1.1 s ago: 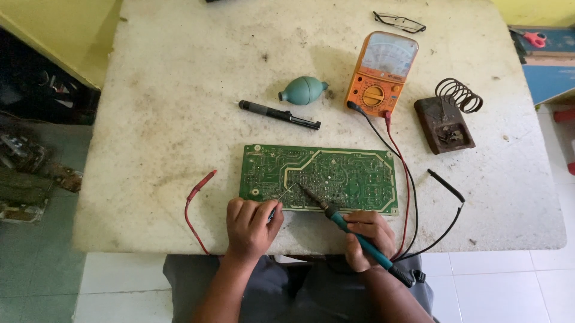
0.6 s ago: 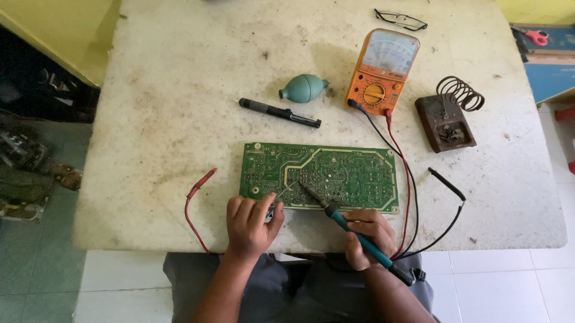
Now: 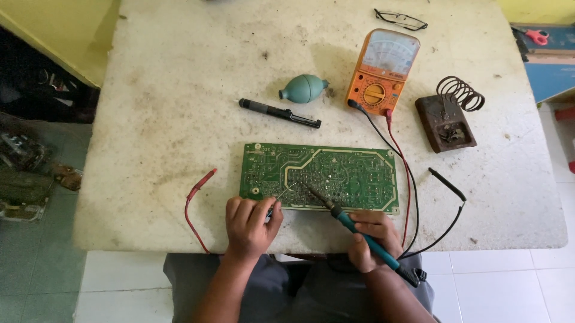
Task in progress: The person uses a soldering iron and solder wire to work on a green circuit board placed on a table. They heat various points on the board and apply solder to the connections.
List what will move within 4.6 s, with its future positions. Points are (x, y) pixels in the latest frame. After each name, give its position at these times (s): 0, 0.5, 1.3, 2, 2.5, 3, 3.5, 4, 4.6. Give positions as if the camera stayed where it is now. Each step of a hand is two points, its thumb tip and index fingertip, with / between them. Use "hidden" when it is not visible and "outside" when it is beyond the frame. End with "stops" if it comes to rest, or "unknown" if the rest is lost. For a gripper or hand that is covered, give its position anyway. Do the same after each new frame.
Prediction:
solder wire: (277, 198) (276, 200) (291, 189) stops
left hand: (279, 203)/(273, 202) (278, 205)/(272, 203) (292, 195)/(286, 194) stops

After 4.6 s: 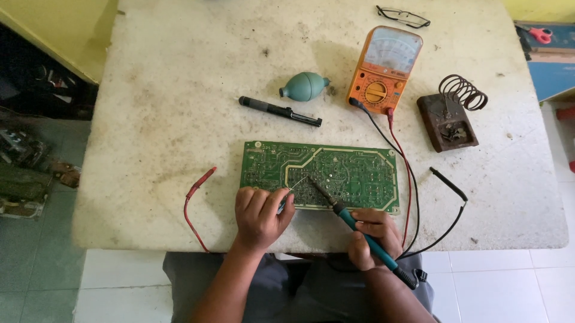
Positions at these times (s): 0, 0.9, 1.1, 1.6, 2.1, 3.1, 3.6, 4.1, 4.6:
teal soldering iron: (362, 233) (362, 233) (362, 233) (361, 232) (365, 229) (374, 235) (375, 243) stops
solder wire: (291, 189) (291, 189) (291, 189) (291, 189) (289, 191) (311, 193) stops
left hand: (292, 195)/(286, 193) (291, 195)/(286, 193) (291, 195)/(286, 193) (291, 195)/(286, 193) (290, 197)/(284, 195) (312, 200)/(306, 197) stops
right hand: (359, 232)/(359, 229) (359, 233)/(359, 229) (359, 232)/(359, 229) (359, 232)/(359, 228) (365, 229)/(364, 225) (375, 240)/(376, 237) (377, 247)/(376, 245) stops

